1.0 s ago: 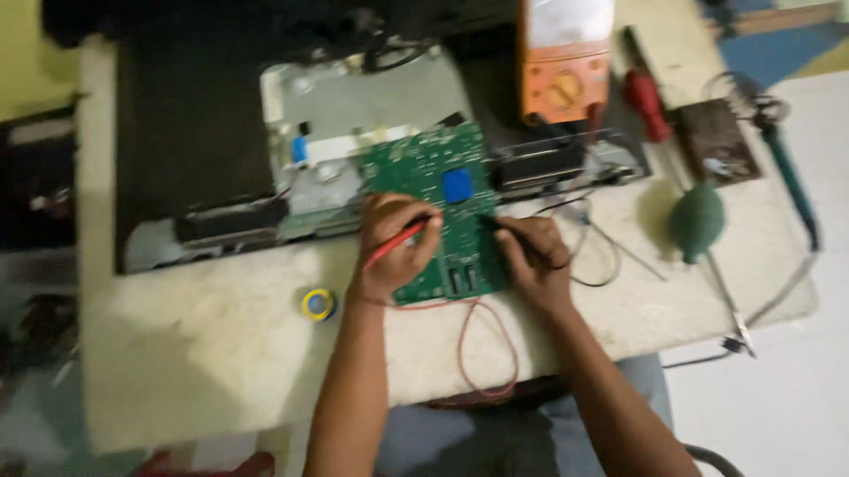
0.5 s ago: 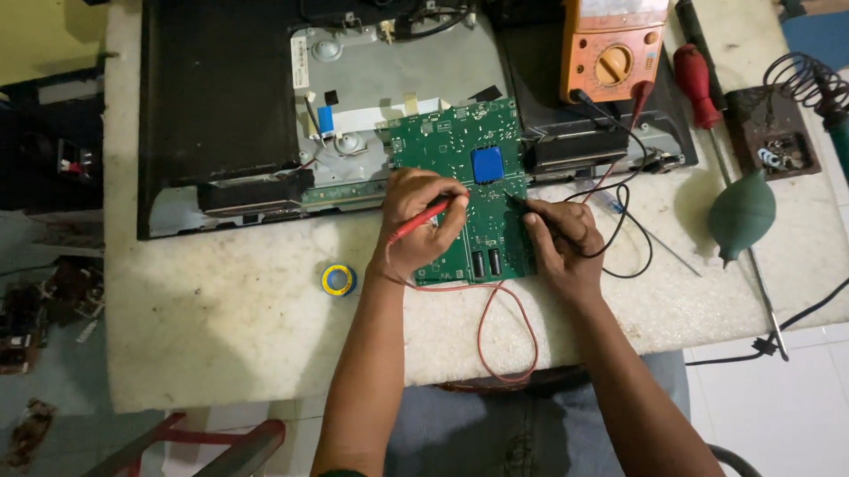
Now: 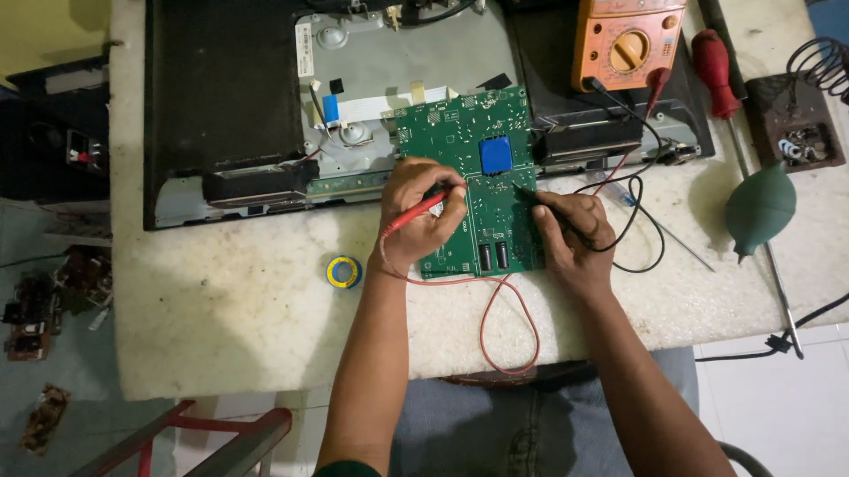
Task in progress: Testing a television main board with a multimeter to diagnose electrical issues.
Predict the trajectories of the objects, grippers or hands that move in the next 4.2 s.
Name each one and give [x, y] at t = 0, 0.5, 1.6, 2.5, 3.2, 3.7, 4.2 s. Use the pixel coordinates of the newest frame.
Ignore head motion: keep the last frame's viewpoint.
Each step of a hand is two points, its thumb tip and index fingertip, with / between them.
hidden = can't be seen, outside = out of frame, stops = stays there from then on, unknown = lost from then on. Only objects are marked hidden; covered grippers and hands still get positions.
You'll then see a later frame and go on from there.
left hand: [459, 189]/[462, 191] [463, 190]/[465, 190] [463, 189]/[466, 189] [463, 192]/[465, 194] [473, 186]/[477, 183] stops

